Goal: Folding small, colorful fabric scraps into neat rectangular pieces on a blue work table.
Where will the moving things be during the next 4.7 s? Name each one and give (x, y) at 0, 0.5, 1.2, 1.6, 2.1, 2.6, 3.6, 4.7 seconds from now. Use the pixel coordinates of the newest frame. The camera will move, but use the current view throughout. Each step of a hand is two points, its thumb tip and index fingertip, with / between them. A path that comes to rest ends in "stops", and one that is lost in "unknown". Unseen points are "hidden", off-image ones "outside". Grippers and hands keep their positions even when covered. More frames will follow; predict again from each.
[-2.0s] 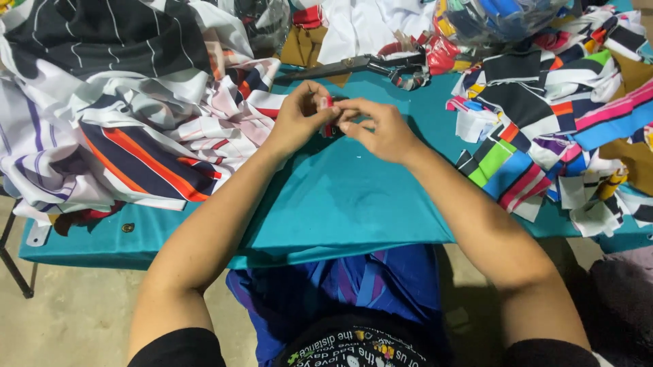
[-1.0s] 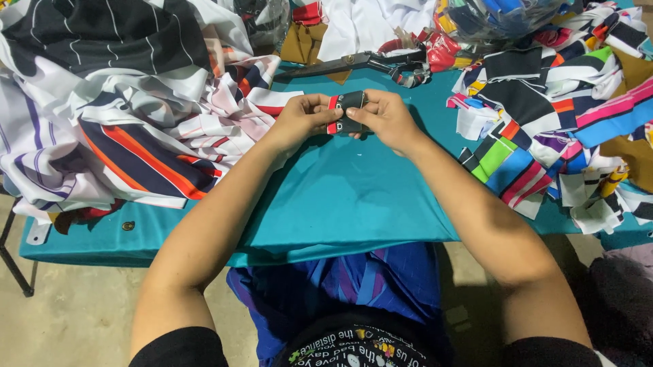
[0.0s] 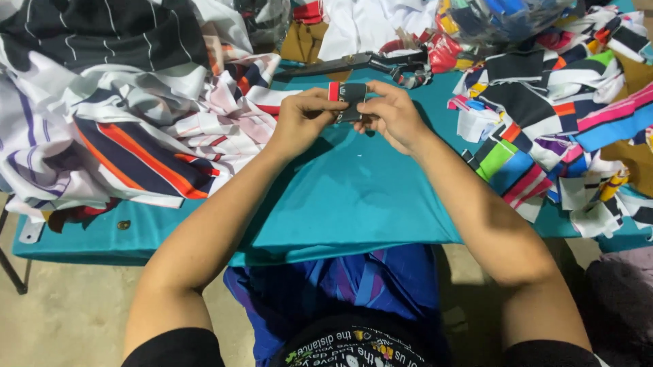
black and red fabric strip with white lettering: (348, 102) (345, 109) (343, 117) (343, 108) (347, 108) (350, 104) (350, 108) (350, 112)
left hand: (337, 113)/(346, 105) (336, 107)/(343, 97) (335, 104)/(338, 100) (346, 112)/(350, 94) (347, 107)/(345, 95) (344, 106)/(336, 101) (347, 111)/(346, 87) (347, 117)/(340, 114)
right hand: (358, 106)/(351, 96) (363, 105)/(346, 96) (365, 107)/(343, 102) (352, 113)/(346, 102) (350, 120)/(355, 108) (346, 116)/(352, 110) (349, 115)/(346, 106) (353, 110)/(352, 103)

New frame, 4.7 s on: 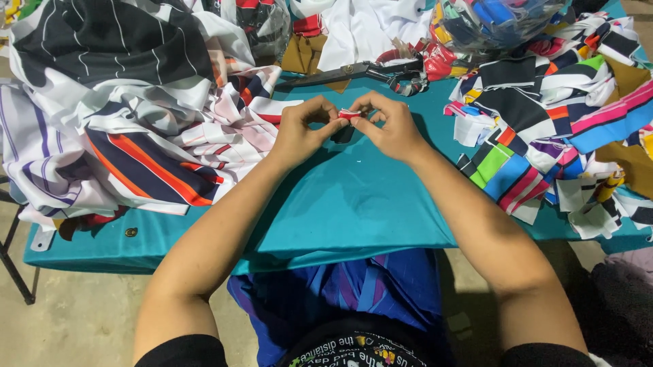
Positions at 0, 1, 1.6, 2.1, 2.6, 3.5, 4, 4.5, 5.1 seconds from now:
black and red fabric strip with white lettering: (348, 118) (352, 127) (393, 125) hidden hidden hidden hidden hidden hidden
green and black fabric strip: (486, 165) (486, 165) (486, 165) (486, 165) (486, 165) (486, 165) (486, 165) (486, 165) (465, 158)
left hand: (345, 123)/(338, 121) (345, 129)/(347, 126) (382, 125)/(387, 122) (494, 72)/(512, 67) (509, 2)/outside (412, 110)/(423, 102) (392, 113)/(400, 113) (513, 178)/(529, 152) (483, 139)/(474, 139)
right hand: (351, 116)/(349, 110) (371, 95)/(367, 96) (396, 87)/(392, 78) (394, 90)/(390, 87) (387, 94)/(386, 98) (404, 110)/(391, 125) (542, 164)/(554, 139) (555, 131)/(547, 128) (510, 149)/(517, 142)

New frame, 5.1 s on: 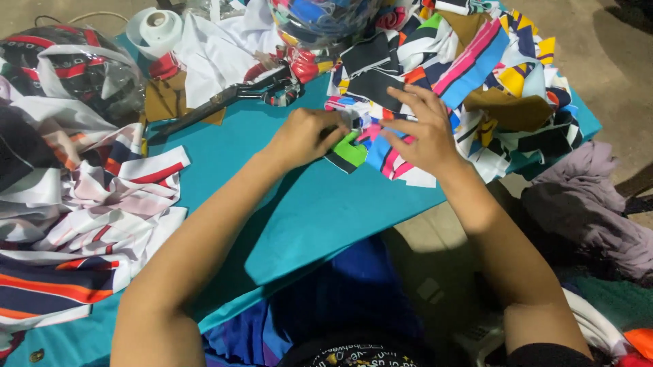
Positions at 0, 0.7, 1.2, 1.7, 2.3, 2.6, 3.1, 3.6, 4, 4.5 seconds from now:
green and black fabric strip: (347, 152) (230, 180) (193, 183) (197, 178) (215, 153) (214, 159) (200, 160) (202, 154) (188, 161) (196, 157)
left hand: (351, 131)/(344, 133) (240, 175)/(223, 167) (221, 169)/(216, 167) (230, 171)/(222, 165) (219, 146)/(224, 151) (212, 140)/(210, 164) (204, 133)/(217, 141) (218, 149)/(206, 120) (213, 154)/(201, 107) (186, 139)/(205, 114)
right hand: (380, 131)/(382, 123) (380, 121)/(382, 116) (231, 172)/(219, 145) (224, 159)/(217, 151) (249, 109)/(249, 110) (247, 112)/(248, 114) (228, 135)/(244, 147) (232, 137)/(233, 143) (216, 150)/(218, 144) (228, 159)/(231, 162)

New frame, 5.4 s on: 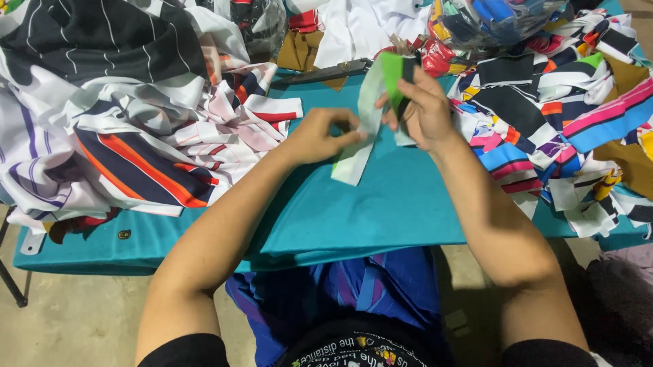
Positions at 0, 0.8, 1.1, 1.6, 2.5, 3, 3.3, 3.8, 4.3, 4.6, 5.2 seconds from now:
green and black fabric strip: (383, 92) (346, 119) (348, 121) (348, 123) (373, 100) (382, 83) (383, 95) (377, 102) (370, 100) stops
left hand: (366, 137)/(364, 136) (332, 90)/(340, 93) (330, 86)/(339, 100) (340, 92)/(345, 108) (357, 122)/(350, 136) (326, 96)/(324, 89) (312, 107)/(327, 103) (344, 129)/(340, 121) (335, 102)/(341, 94) (338, 111)/(339, 94) (356, 124)/(357, 133)
right hand: (398, 83)/(386, 68) (347, 135)/(331, 118) (357, 112)/(352, 118) (362, 118)/(355, 81) (415, 69)/(404, 50) (452, 60)/(445, 46) (428, 68)/(420, 57) (408, 71)/(394, 63) (374, 104)/(394, 39) (383, 98)/(385, 46) (389, 101)/(372, 60)

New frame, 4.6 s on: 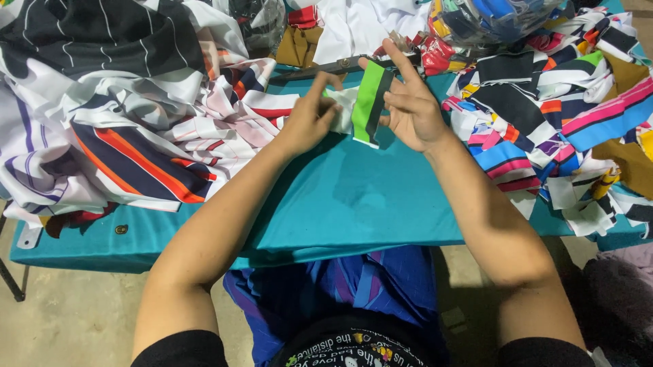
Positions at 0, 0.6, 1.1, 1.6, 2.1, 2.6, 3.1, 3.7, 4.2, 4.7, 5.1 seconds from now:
green and black fabric strip: (364, 102) (369, 99) (361, 101) (365, 95) (360, 105) (362, 105) (362, 105) (365, 107) (359, 114) (356, 114) (364, 107)
left hand: (338, 108)/(340, 91) (357, 121)/(357, 130) (364, 127)/(338, 134) (356, 125)/(347, 136) (363, 126)/(348, 138) (368, 129)/(336, 134) (373, 137)/(355, 146) (360, 124)/(351, 133) (358, 123)/(354, 126) (353, 124)/(354, 119) (351, 121)/(349, 117)
right hand: (385, 95)/(386, 42) (391, 98)/(373, 57) (362, 97)/(377, 59) (330, 162)/(326, 125) (403, 143)/(392, 107) (474, 140)/(468, 151) (363, 130)/(380, 65) (387, 105)/(379, 80) (362, 117)/(345, 99) (370, 100)/(357, 99) (371, 103)/(368, 93)

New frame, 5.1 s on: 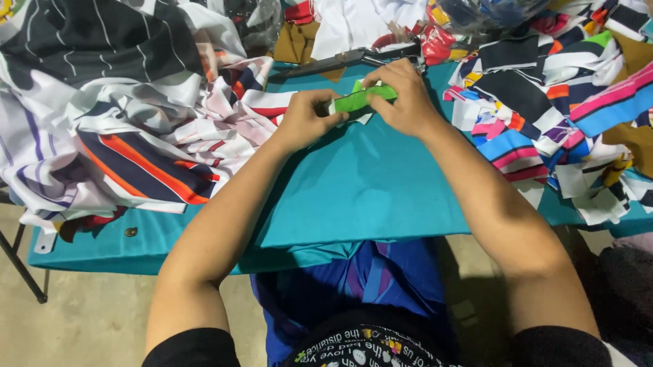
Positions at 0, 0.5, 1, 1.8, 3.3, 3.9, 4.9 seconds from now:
green and black fabric strip: (361, 100) (355, 107) (361, 110) (360, 111) (356, 110) (340, 99) (350, 84)
left hand: (348, 115)/(346, 112) (336, 101)/(344, 94) (345, 118)/(351, 108) (346, 123)/(354, 92) (339, 106)/(345, 95) (292, 82)/(296, 77) (283, 75)/(287, 70)
right hand: (369, 96)/(365, 86) (360, 100)/(357, 100) (356, 103)/(349, 103) (350, 103)/(349, 104) (360, 105)/(365, 110) (377, 115)/(406, 113) (405, 73)/(405, 85)

